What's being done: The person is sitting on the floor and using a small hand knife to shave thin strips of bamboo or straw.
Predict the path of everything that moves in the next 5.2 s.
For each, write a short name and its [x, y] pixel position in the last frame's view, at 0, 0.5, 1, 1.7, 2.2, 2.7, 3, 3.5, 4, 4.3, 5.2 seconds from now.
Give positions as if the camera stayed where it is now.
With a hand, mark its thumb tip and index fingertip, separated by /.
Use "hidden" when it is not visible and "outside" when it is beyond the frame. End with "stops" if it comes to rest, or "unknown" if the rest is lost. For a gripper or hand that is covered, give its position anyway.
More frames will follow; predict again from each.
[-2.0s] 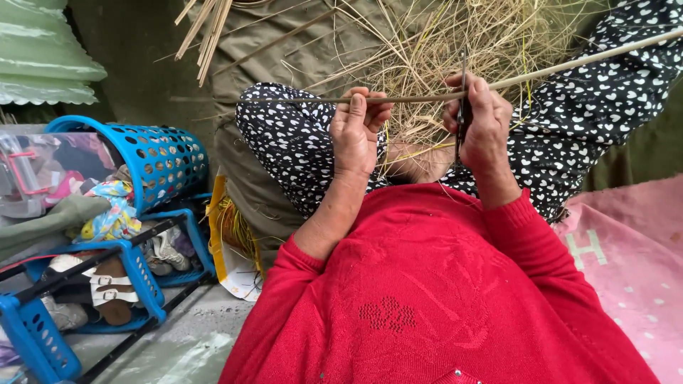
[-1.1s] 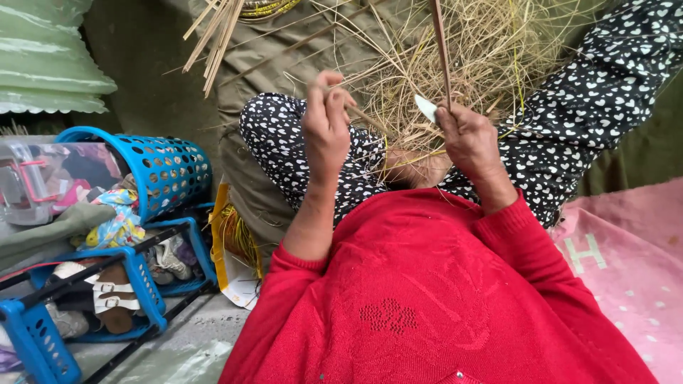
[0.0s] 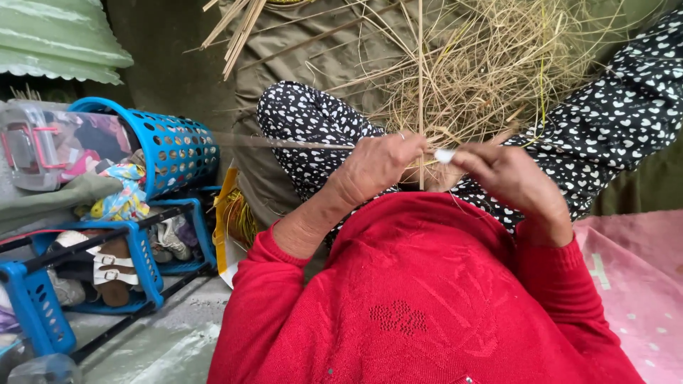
small knife with black handle: [448, 157] [513, 143] [503, 150] [501, 159] [510, 165] [491, 152] [515, 139] [481, 147] [537, 121] [468, 143] [457, 148]
thin bamboo strip: [320, 146] [463, 154] [469, 165] [468, 174] [470, 178] [460, 165] [474, 159] [496, 133] [511, 130] [479, 131] [467, 114]
left hand: [419, 151]/[421, 147] [448, 173]/[465, 151] [454, 178]/[473, 151] [457, 185]/[475, 159] [457, 195]/[476, 174] [461, 180]/[467, 151] [456, 178]/[472, 152] [449, 172]/[463, 149] [432, 186]/[446, 167] [440, 167]/[452, 143] [441, 170]/[451, 166]
right hand: [456, 161]/[454, 163] [526, 127]/[514, 131] [487, 155]/[494, 154] [487, 161]/[498, 165] [487, 171]/[498, 171] [463, 162]/[481, 154] [527, 130]/[508, 145] [474, 146]/[467, 159] [566, 92]/[545, 108] [465, 141]/[457, 148] [455, 133]/[446, 143]

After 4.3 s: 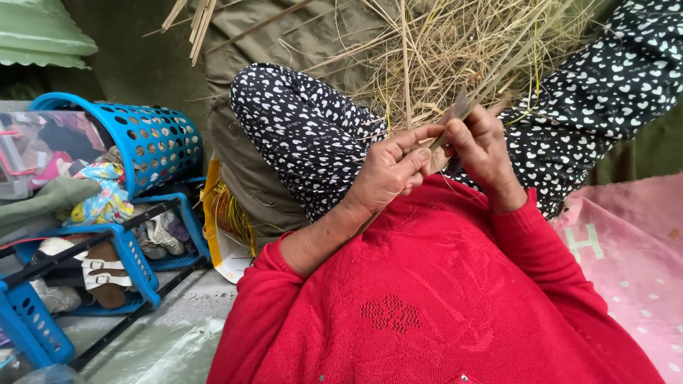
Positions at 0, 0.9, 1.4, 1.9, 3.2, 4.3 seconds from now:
small knife with black handle: [454, 123] [442, 129] hidden hidden [490, 139] [498, 106]
thin bamboo strip: [464, 110] [450, 92] [409, 104] [379, 93] hidden [316, 24]
thin bamboo strip: [406, 64] [406, 64] [406, 64] [406, 64] [406, 64] [406, 95]
left hand: [426, 150]/[437, 123] [426, 154]/[437, 149] [385, 45]/[411, 40] [354, 43]/[368, 36] unknown
right hand: [450, 121]/[442, 128] [439, 112]/[431, 124] [429, 139]/[434, 155] [409, 135]/[417, 159] [536, 70]/[513, 95] [508, 87]/[500, 94]

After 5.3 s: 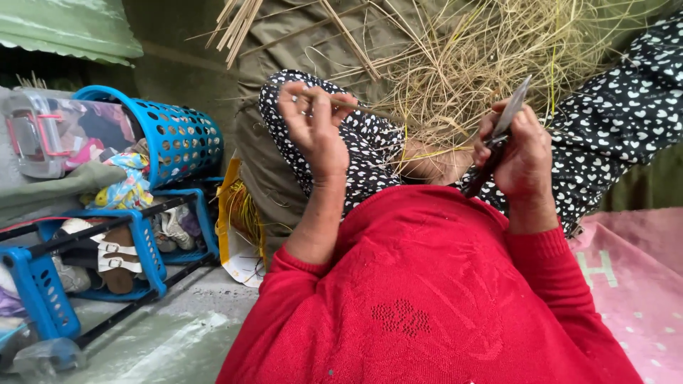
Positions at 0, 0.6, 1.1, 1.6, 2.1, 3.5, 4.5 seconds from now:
small knife with black handle: [499, 134] [506, 122] [511, 124] [506, 142] [475, 200] [524, 132] [493, 148]
thin bamboo strip: [357, 107] [463, 106] [421, 115] [407, 119] [301, 43] [389, 121] [448, 165]
left hand: [323, 93]/[303, 79] [362, 146]/[385, 133] [343, 126]/[356, 120] [417, 123]/[426, 114] [344, 54]/[355, 68] [266, 121]/[226, 122] [454, 175]/[469, 143]
right hand: [520, 114]/[500, 106] [515, 91]/[502, 112] [521, 93]/[509, 114] [529, 112]/[505, 135] [484, 194]/[483, 210] [519, 108]/[521, 110] [469, 150]/[480, 154]

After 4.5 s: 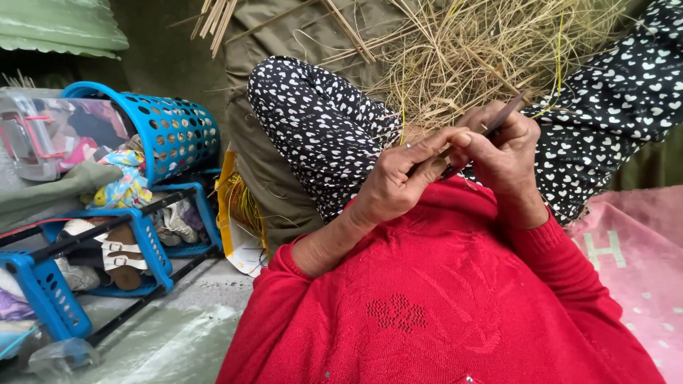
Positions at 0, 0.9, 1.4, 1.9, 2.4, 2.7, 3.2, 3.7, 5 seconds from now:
small knife with black handle: [486, 132] [491, 136] [486, 146] [515, 120] [499, 120] [510, 115] [511, 116] [478, 130] hidden
thin bamboo strip: [438, 153] [451, 153] [452, 158] [461, 151] [475, 141] [492, 127] [496, 122] [492, 119] [485, 128]
left hand: [442, 166]/[457, 131] [444, 167]/[462, 133] [445, 169]/[466, 138] [436, 175]/[455, 141] [442, 162]/[462, 135] [433, 167]/[451, 144] [427, 174]/[449, 148] [431, 163]/[448, 140] [419, 177]/[432, 165]
right hand: [460, 137]/[472, 139] [463, 145]/[475, 146] [459, 148]/[481, 152] [481, 139]/[502, 126] [489, 129]/[484, 142] [498, 120]/[492, 130] [497, 120]/[492, 127] [452, 151]/[461, 150] [447, 166]/[461, 157]

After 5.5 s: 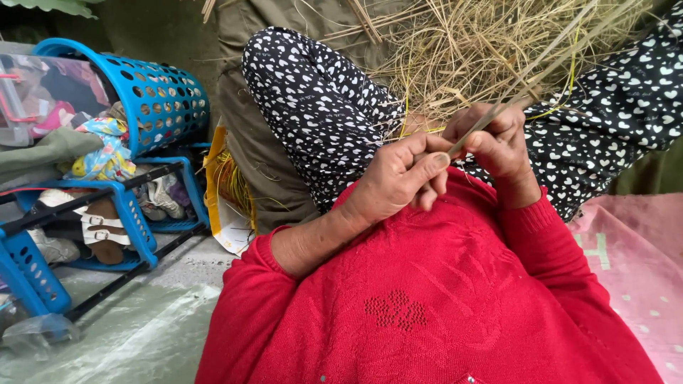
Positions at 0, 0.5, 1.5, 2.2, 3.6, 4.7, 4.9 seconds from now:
small knife with black handle: hidden hidden hidden [459, 171] [510, 133] [608, 142] [605, 144]
thin bamboo strip: [491, 115] [486, 114] [459, 99] [431, 74] [373, 6] hidden hidden
left hand: [442, 158]/[454, 154] [440, 171]/[445, 181] [465, 25]/[476, 11] outside outside unknown
right hand: [472, 140]/[468, 147] [466, 151]/[466, 146] [459, 121]/[459, 140] [443, 145]/[451, 164] [490, 121]/[492, 114] [638, 125]/[625, 104] [632, 125]/[619, 105]

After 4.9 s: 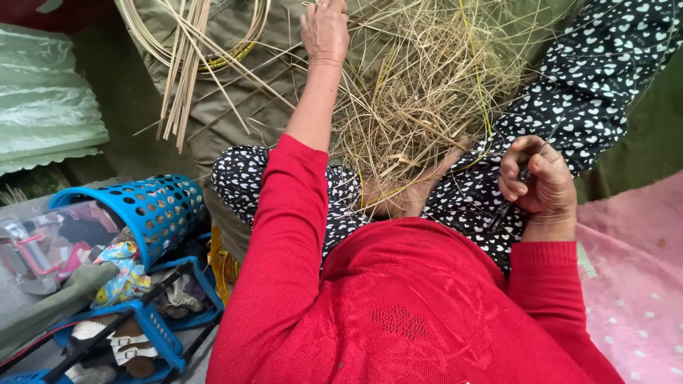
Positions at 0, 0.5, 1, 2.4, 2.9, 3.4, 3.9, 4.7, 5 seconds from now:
small knife with black handle: [521, 179] [515, 175] [502, 168] [411, 111] [444, 103] [432, 98] [504, 123] [472, 140] [424, 157]
thin bamboo strip: [235, 62] [235, 62] [235, 62] [176, 76] [187, 38] [157, 20] [235, 112] stops
long thin bamboo strip: [237, 90] [237, 90] [237, 90] [237, 90] [237, 90] [237, 90] [304, 96] [270, 226] [270, 246]
left hand: [342, 16]/[343, 11] [240, 68]/[241, 58] [253, 64]/[228, 75] [200, 40]/[180, 27] [168, 14]/[163, 9] [217, 40]/[203, 29] [292, 104]/[294, 98] [265, 187]/[266, 179] [266, 235]/[265, 227]
right hand: [534, 161]/[518, 145] [528, 158]/[513, 143] [514, 148]/[498, 137] [380, 109]/[392, 79] [424, 115]/[432, 96] [425, 106]/[423, 95] [508, 103]/[507, 94] [478, 122]/[466, 111] [418, 136]/[417, 137]

